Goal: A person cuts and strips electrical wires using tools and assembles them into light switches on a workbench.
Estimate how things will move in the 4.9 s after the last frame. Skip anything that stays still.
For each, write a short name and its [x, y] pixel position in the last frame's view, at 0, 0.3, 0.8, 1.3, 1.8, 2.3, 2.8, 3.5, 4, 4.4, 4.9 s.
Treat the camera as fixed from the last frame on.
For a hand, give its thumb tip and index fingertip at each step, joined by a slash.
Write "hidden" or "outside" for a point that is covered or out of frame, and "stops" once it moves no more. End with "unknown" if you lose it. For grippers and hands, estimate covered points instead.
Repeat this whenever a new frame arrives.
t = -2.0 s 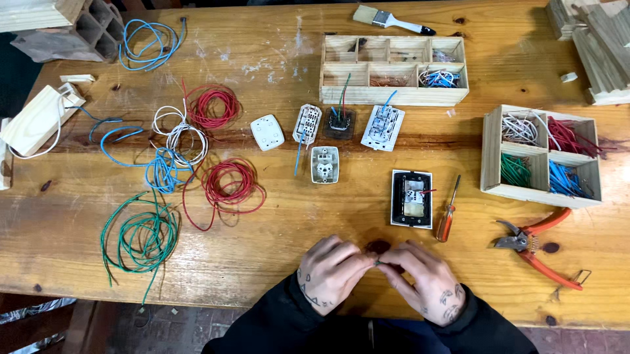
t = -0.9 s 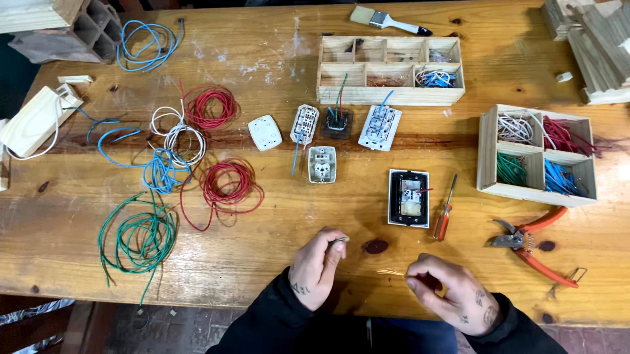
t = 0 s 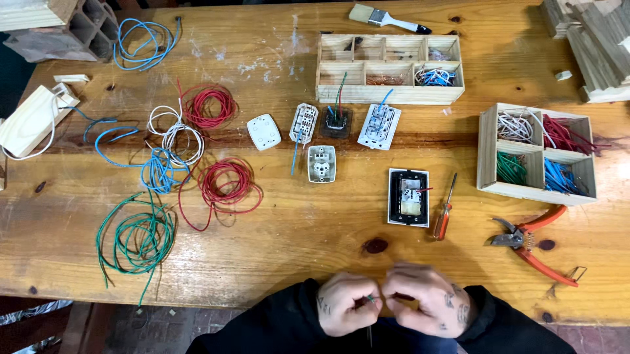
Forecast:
short green wire: [371, 298] [366, 294] [361, 287] [350, 265] [340, 243] [380, 252] [364, 238] [381, 246] [383, 242] [385, 244] [380, 248]
orange-handled cutters: [526, 240] [526, 240] [526, 240] [526, 240] [526, 240] [530, 237] [561, 260] [403, 265] [406, 261] [405, 264] [401, 264]
left hand: [376, 304]/[376, 308] [381, 302]/[369, 311] [375, 291]/[363, 298] [236, 330]/[236, 317] [339, 252]/[351, 250] [374, 261]/[390, 240] [362, 246]/[372, 250] [378, 253]/[379, 243] [382, 250]/[382, 248] [380, 253]/[382, 248] [375, 258]/[380, 250]
right hand: [387, 299]/[392, 303] [390, 300]/[404, 307] [412, 292]/[419, 300] [411, 319]/[418, 318] [587, 288]/[593, 296] [505, 274]/[529, 217] [554, 276]/[558, 244] [400, 280]/[405, 251] [397, 279]/[403, 250] [402, 282]/[402, 253] [393, 282]/[397, 250]

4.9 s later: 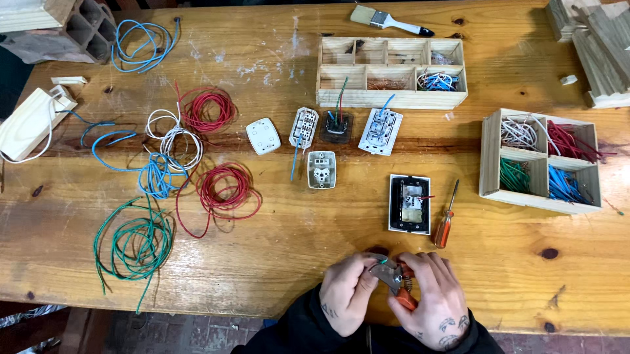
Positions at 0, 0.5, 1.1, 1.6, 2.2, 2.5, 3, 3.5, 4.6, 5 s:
short green wire: [381, 262] [379, 266] [377, 270] [379, 271] [377, 271] [375, 272] [375, 269] [370, 258] [376, 263] [375, 282]
orange-handled cutters: [403, 287] [402, 288] [404, 289] [404, 290] [401, 288] [399, 288] [398, 282] [479, 262] [520, 247] [520, 247]
left hand: [376, 272]/[381, 263] [373, 265]/[380, 277] [373, 269]/[364, 288] [375, 277]/[378, 271] [375, 275]/[379, 277] [372, 275]/[378, 279] [371, 275]/[371, 281] [364, 267]/[369, 260] [372, 263]/[373, 260] [384, 283]/[379, 280]
right hand: [394, 294]/[398, 261] [391, 287]/[399, 260] [394, 284]/[401, 262] [393, 286]/[400, 262] [394, 278]/[401, 260] [390, 276]/[400, 260] [384, 275]/[401, 256] [467, 271]/[473, 241] [391, 307]/[383, 296] [388, 286]/[388, 277]

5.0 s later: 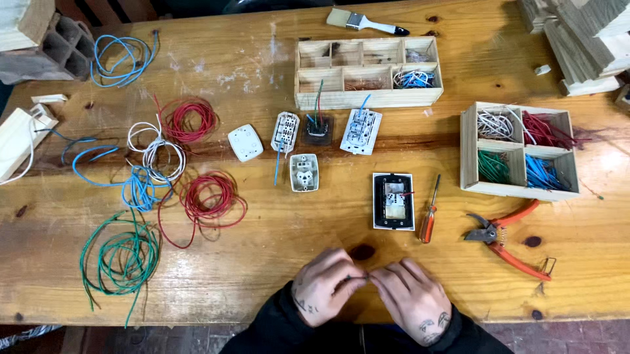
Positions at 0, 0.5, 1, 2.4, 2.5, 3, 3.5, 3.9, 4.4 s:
short green wire: [358, 278] [363, 277] [362, 268] [374, 269] [374, 267] [373, 264] [365, 264] [373, 260] [366, 264]
left hand: [366, 278]/[362, 276] [377, 281]/[369, 278] [375, 272]/[370, 269] [371, 270]/[360, 267] [373, 272]/[362, 260] [373, 267]/[367, 262] [370, 265]/[363, 261] [369, 260]/[366, 258] [365, 261]/[359, 263]
right hand: [371, 282]/[371, 273] [390, 284]/[391, 293] [387, 270]/[388, 272] [377, 270]/[378, 265] [377, 268]/[378, 265] [380, 266]/[378, 260] [379, 264]/[378, 261] [378, 264]/[377, 258] [376, 271]/[378, 248]

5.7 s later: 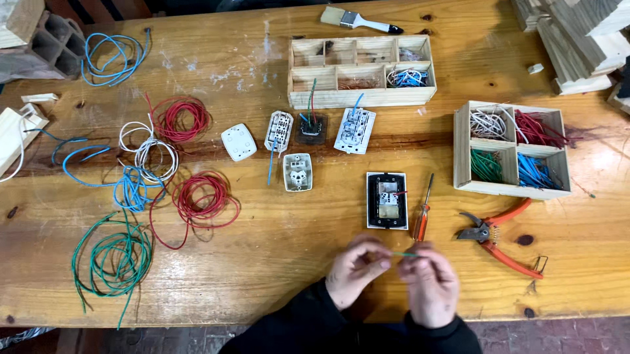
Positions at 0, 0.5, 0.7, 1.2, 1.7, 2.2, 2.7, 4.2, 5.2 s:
short green wire: [404, 255] [444, 226] [421, 225] [389, 234] [382, 237] [376, 238] [375, 239] [376, 233] [376, 233]
black switch plate with white rim: [387, 201] [386, 198] [374, 211] [370, 231] [368, 231] [368, 233] [369, 233] [373, 228] [372, 227]
orange-handled screwdriver: [424, 211] [424, 211] [424, 211] [424, 211] [424, 211] [424, 211] [424, 211] [414, 280] [408, 273]
left hand: [386, 259]/[387, 252] [390, 226]/[376, 191] [370, 229]/[365, 217] [374, 251]/[369, 247] [374, 252]/[369, 246] [373, 251]/[369, 247] [373, 252]/[369, 248] [377, 257]/[359, 217] [383, 253]/[355, 222]
right hand: [421, 264]/[417, 254] [452, 230]/[449, 223] [426, 228]/[428, 217] [395, 238]/[397, 231] [389, 239]/[390, 232] [383, 241]/[383, 235] [381, 242]/[381, 237] [418, 299]/[427, 280] [408, 285]/[415, 269]

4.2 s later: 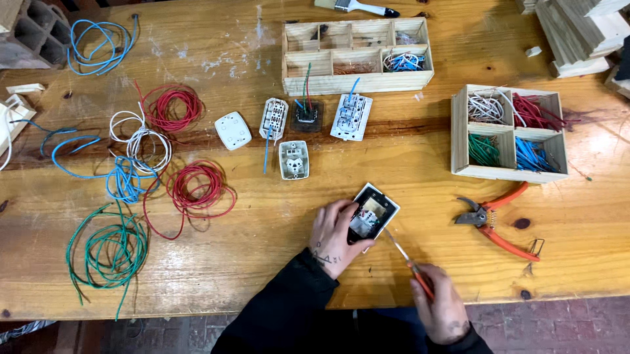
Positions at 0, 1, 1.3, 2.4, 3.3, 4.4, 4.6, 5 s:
orange-handled screwdriver: [411, 265] [405, 260] [404, 256] [395, 256] [401, 251] stops
right hand: [415, 284]/[424, 266] [405, 271]/[412, 255] [407, 266]/[411, 254] [392, 267]/[402, 256] [397, 255]/[408, 245] [404, 255]/[402, 263] [398, 266]/[408, 253] [402, 260]/[402, 254]

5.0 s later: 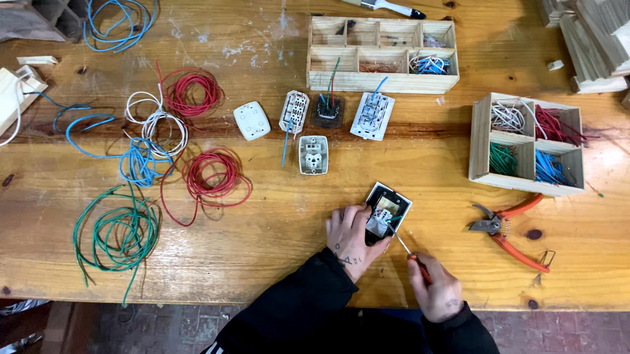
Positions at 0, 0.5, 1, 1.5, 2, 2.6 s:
short green wire: [394, 218] [394, 218] [394, 218] [394, 218] [386, 221] [378, 227]
black switch plate with white rim: [385, 212] [386, 212] [383, 213] [384, 216] [381, 217] [377, 223]
orange-handled screwdriver: [412, 257] [416, 254] [412, 256] [448, 255] [409, 234] [444, 238]
left hand: [389, 238]/[371, 211] [394, 237]/[368, 210] [389, 239]/[368, 211] [384, 241]/[370, 207] [382, 242]/[370, 212] [360, 231]/[363, 203]
right hand: [413, 263]/[413, 257] [414, 264]/[422, 253] [416, 256]/[410, 253] [423, 252]/[423, 238] [386, 221]/[389, 219] [441, 246]/[448, 233]

